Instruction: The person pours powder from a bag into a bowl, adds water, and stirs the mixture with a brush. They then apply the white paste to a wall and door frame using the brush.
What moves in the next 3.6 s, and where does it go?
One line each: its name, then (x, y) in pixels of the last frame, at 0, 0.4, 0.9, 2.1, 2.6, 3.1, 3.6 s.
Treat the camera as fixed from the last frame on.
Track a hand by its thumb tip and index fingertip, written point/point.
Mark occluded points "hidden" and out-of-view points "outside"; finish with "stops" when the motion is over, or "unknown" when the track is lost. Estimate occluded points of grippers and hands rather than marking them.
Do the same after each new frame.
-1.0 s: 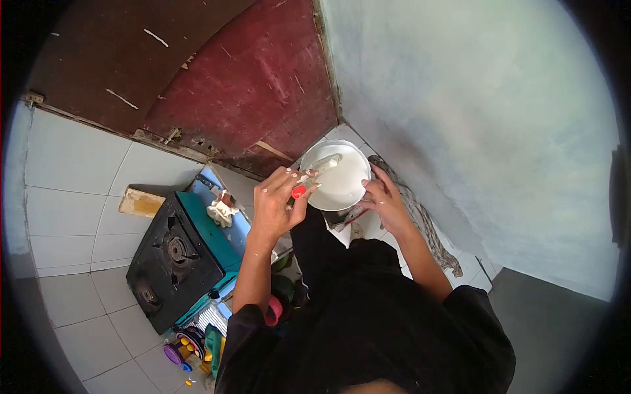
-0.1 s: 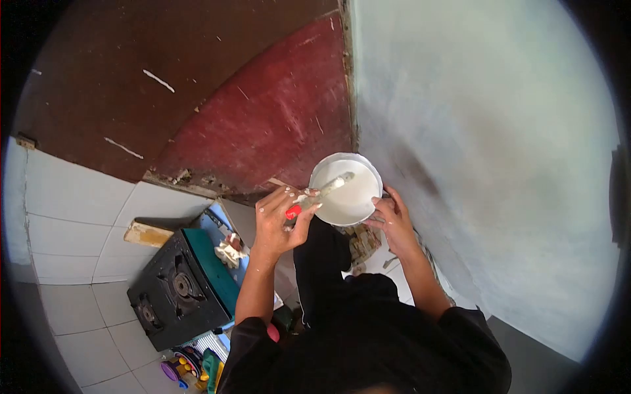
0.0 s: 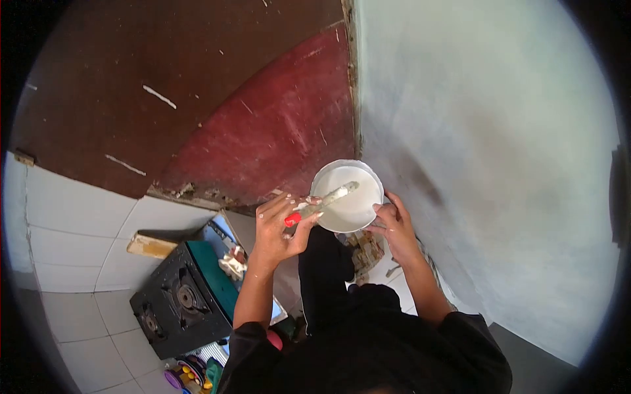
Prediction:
round paint bowl: (347, 196) (309, 143) (215, 34) hidden hidden hidden hidden
paintbrush with red-tipped handle: (323, 202) (253, 121) hidden hidden hidden hidden hidden
left hand: (312, 213)/(312, 203) (239, 128)/(238, 121) unknown
right hand: (378, 206)/(381, 192) (345, 148)/(349, 139) (278, 2)/(304, 0) unknown

